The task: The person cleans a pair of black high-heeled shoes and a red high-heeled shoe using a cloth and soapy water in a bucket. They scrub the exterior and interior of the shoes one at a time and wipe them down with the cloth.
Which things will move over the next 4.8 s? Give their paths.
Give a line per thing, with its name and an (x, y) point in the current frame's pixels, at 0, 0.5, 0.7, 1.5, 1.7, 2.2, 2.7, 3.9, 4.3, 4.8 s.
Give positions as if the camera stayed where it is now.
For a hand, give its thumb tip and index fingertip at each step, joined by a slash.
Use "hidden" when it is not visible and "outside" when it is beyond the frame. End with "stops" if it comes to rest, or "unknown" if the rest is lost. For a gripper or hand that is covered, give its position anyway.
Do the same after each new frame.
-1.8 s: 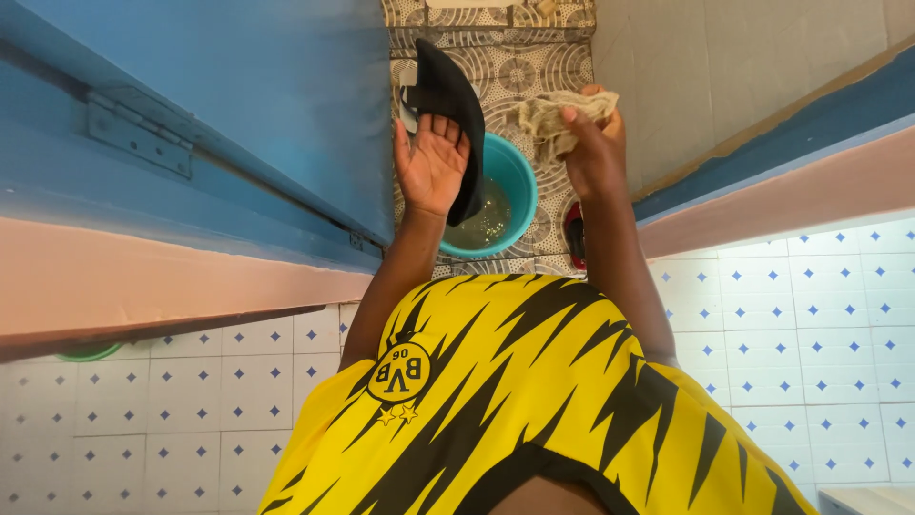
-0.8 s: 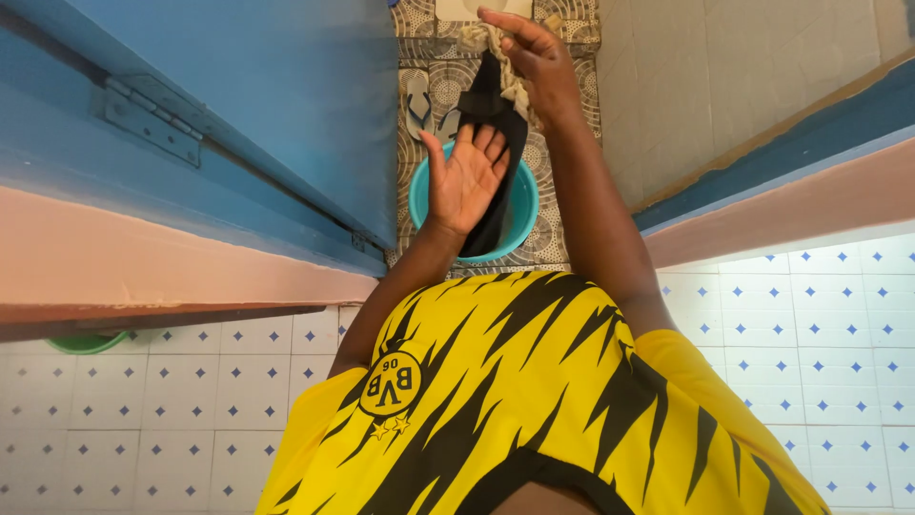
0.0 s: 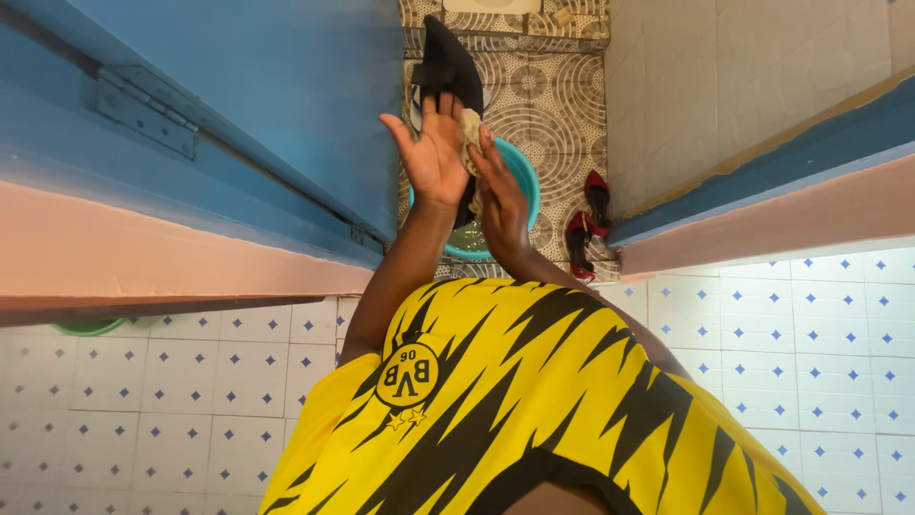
black pointed shoe: (463, 97) (466, 88) (508, 65) (468, 103) (436, 160) (443, 156) (463, 126) (455, 140) (510, 119) (436, 96)
beige cloth: (470, 136) (533, 137) (473, 80) (553, 98) (490, 80) (495, 78) (499, 71) (531, 87) (586, 66) (468, 191)
left hand: (379, 113)/(436, 79) (373, 117)/(440, 75) (427, 133)/(503, 97) (398, 130)/(468, 96) (466, 155)/(494, 125) (451, 151)/(500, 124) (417, 130)/(491, 116) (529, 178)/(520, 135) (429, 109)/(486, 86) (340, 97)/(403, 44)
right hand: (485, 181)/(472, 148) (555, 147)/(558, 119) (501, 98)/(494, 87) (576, 91)/(583, 65) (517, 96)/(505, 96) (526, 89)/(516, 93) (529, 88)/(520, 91) (553, 78)/(544, 77) (630, 72)/(630, 38) (485, 224)/(481, 216)

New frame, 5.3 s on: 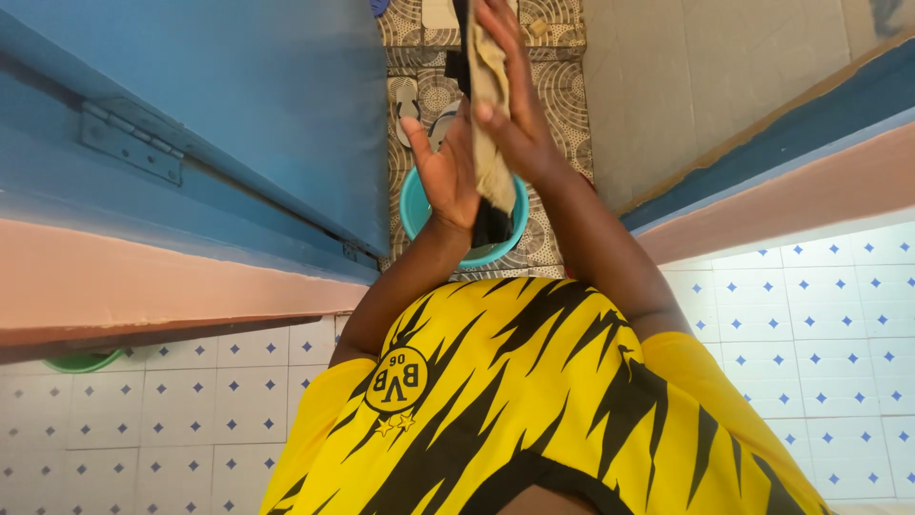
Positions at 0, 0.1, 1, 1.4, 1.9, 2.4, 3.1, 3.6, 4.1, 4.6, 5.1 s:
black pointed shoe: (469, 107) (493, 145) (484, 138) (428, 108) (437, 83) (483, 92) (454, 107) (478, 93) (458, 106) (458, 117) (480, 129)
beige cloth: (489, 114) (499, 86) (506, 103) (499, 96) (495, 163) (503, 200) (536, 154) (473, 120) (479, 149) (510, 186) (547, 177)
left hand: (403, 116)/(480, 87) (404, 117)/(470, 95) (405, 100)/(479, 95) (350, 107)/(404, 78) (365, 94)/(417, 50) (413, 86)/(407, 63) (386, 62)/(438, 21) (433, 65)/(500, 45) (403, 63)/(459, 43) (398, 66)/(453, 41) (429, 97)/(454, 85)
right hand: (486, 104)/(494, 22) (501, 27)/outside (511, 55)/(482, 51) (509, 88)/(484, 76) (467, 177)/(478, 137) (557, 128)/(515, 124) (496, 209)/(510, 153) (432, 179)/(470, 138) (461, 220)/(475, 171) (504, 222)/(497, 201) (536, 235)/(533, 210)

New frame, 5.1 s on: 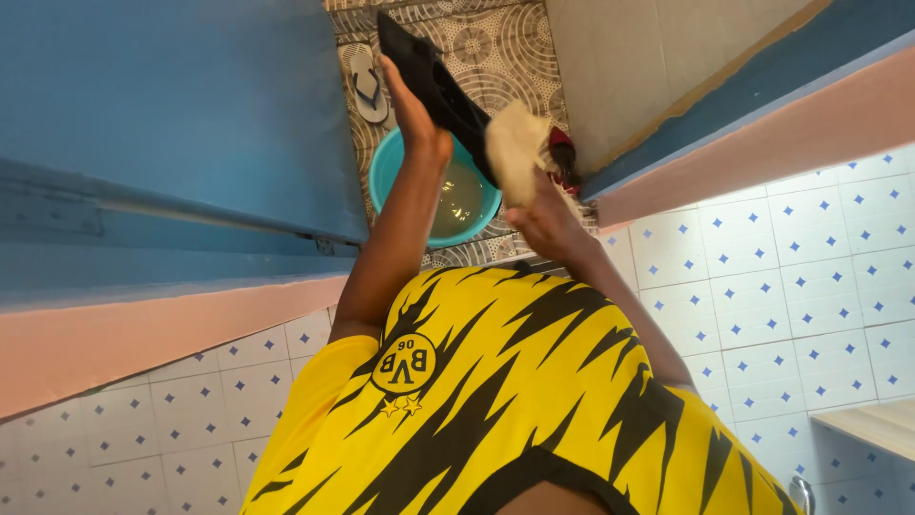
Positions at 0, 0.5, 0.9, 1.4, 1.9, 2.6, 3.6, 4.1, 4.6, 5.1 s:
black pointed shoe: (443, 97) (461, 32) (461, 73) (460, 111) (501, 194) (546, 186) (549, 175) stops
beige cloth: (518, 147) (479, 88) (475, 51) (489, 178) (560, 288) hidden (544, 273) (498, 236) (456, 204) (435, 234)
black pointed shoe: hidden hidden hidden hidden hidden (480, 185) (530, 218) (466, 202) (405, 199) (394, 207)
left hand: (381, 67)/(409, 49) (428, 62)/(496, 62) (444, 86)/(463, 65) (432, 90)/(426, 86) (457, 153)/(485, 149) (509, 233)/(491, 223) (535, 267)/(526, 251) (443, 200)/(453, 207) (361, 201)/(392, 185) (358, 203)/(400, 199)
right hand: (511, 212)/(507, 183) (430, 176)/(479, 122) (444, 117)/(464, 78) (507, 193)/(503, 187) (525, 248)/(534, 226) (539, 199)/(548, 192) (521, 240)/(529, 239) (479, 245)/(481, 246) (463, 192)/(466, 181) (432, 217)/(430, 227)

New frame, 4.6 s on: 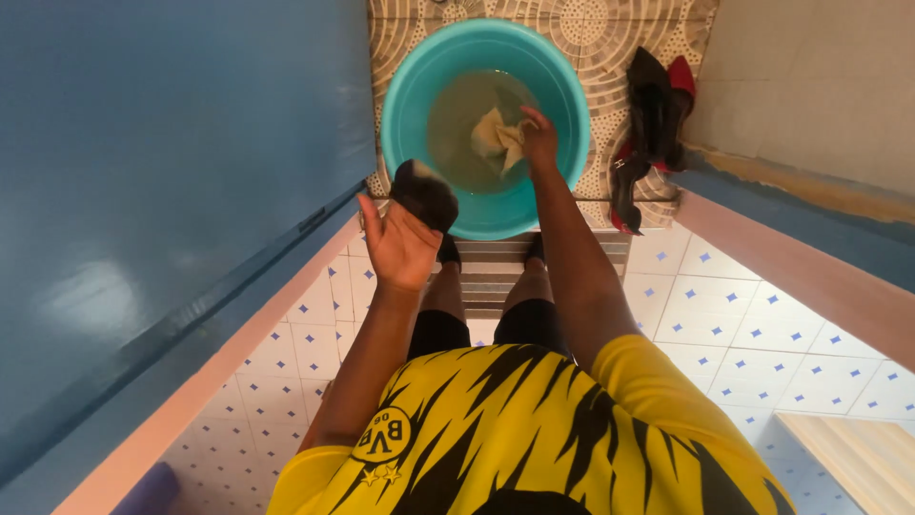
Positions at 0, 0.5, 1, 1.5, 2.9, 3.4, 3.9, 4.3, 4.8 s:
beige cloth: (499, 137) (462, 159) (514, 145) (529, 144) (490, 248) (546, 240) (573, 200) (529, 239) (536, 279)
black pointed shoe: (425, 200) (410, 177) (426, 196) (443, 204) (424, 226) (516, 245) (532, 250) (490, 237) (508, 270)
left hand: (360, 199)/(409, 183) (356, 179)/(420, 155) (406, 189)/(437, 201) (418, 200)/(466, 183) (451, 221)/(507, 189) (514, 260)/(522, 258) (538, 311)/(513, 300) (450, 218)/(483, 211) (489, 241)/(518, 241)
right hand: (512, 124)/(521, 103) (462, 137)/(457, 142) (512, 139)/(509, 125) (521, 148)/(520, 137) (487, 269)/(478, 262) (551, 248)/(553, 236) (596, 190)/(571, 169) (513, 256)/(535, 217) (531, 284)/(526, 280)

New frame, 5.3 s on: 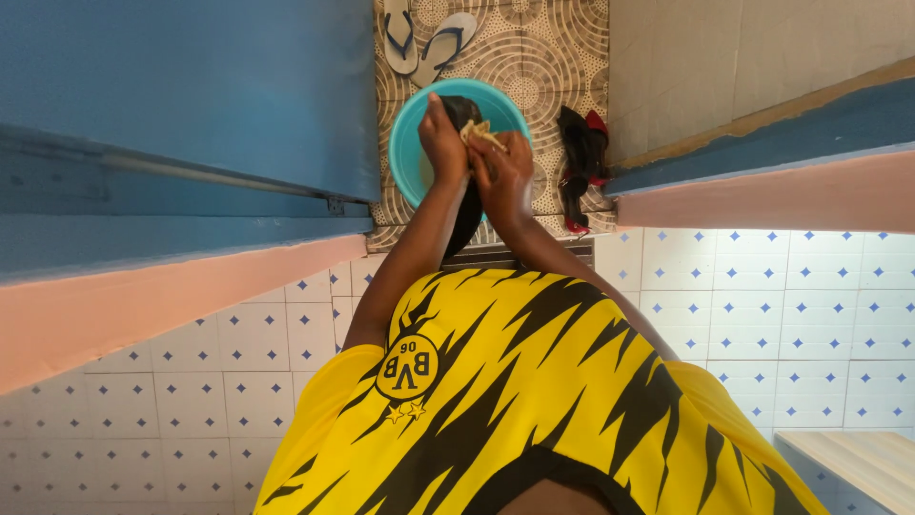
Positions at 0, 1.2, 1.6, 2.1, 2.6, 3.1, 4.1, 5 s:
beige cloth: (480, 136) (481, 118) (480, 81) (478, 118) (525, 138) (532, 115) (465, 116) (478, 96)
black pointed shoe: (466, 172) (477, 134) (482, 140) (473, 149) (488, 105) (489, 114) (435, 160) (437, 131)
left hand: (430, 94)/(461, 110) (445, 80)/(473, 83) (476, 94)/(492, 109) (457, 86)/(474, 88) (458, 73)/(484, 68) (474, 88)/(480, 111) (464, 108)/(479, 121) (469, 101)/(491, 100)
right hand: (473, 153)/(474, 137) (477, 136)/(474, 117) (484, 72)/(485, 62) (473, 146)/(468, 123) (547, 121)/(528, 111) (541, 106)/(537, 101) (478, 134)/(469, 114) (492, 116)/(484, 97)

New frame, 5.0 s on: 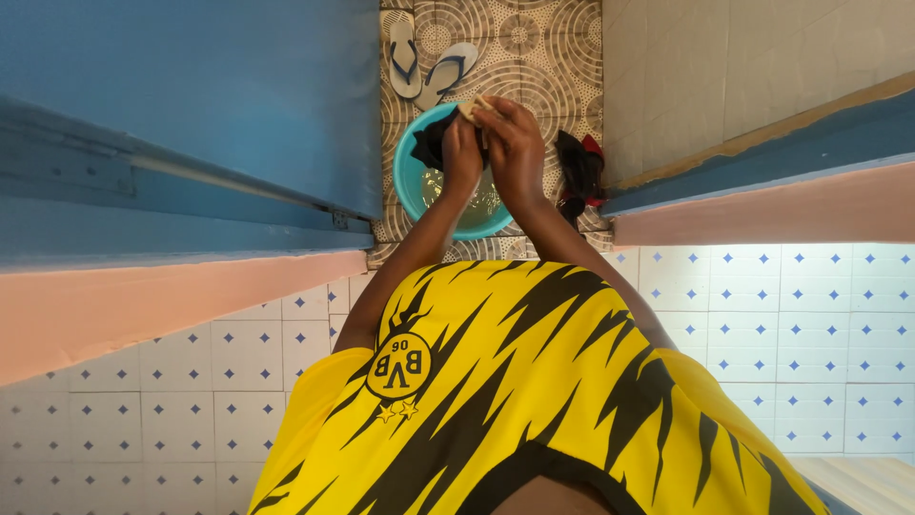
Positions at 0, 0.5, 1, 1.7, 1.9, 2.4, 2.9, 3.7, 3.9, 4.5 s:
beige cloth: (473, 107) (494, 177) (467, 145) (431, 36) (426, 102) (443, 113) (458, 58) (435, 130) (468, 83) (475, 162)
black pointed shoe: (435, 143) (443, 93) (420, 95) (448, 131) (423, 107) (451, 123) (457, 143) (441, 145) (439, 147) (427, 185)
left hand: (465, 114)/(487, 114) (488, 155)/(489, 153) (429, 96)/(407, 63) (448, 102)/(441, 65) (418, 93)/(408, 60) (454, 100)/(458, 70) (455, 104)/(467, 79) (439, 110)/(454, 86) (429, 116)/(444, 94) (419, 160)/(430, 150)
right hand: (487, 127)/(479, 109) (497, 130)/(484, 126) (445, 165)/(458, 124) (441, 69)/(426, 34) (434, 138)/(425, 108) (453, 123)/(444, 123) (471, 65)/(458, 62) (448, 128)/(434, 134) (487, 91)/(480, 81) (479, 155)/(482, 157)

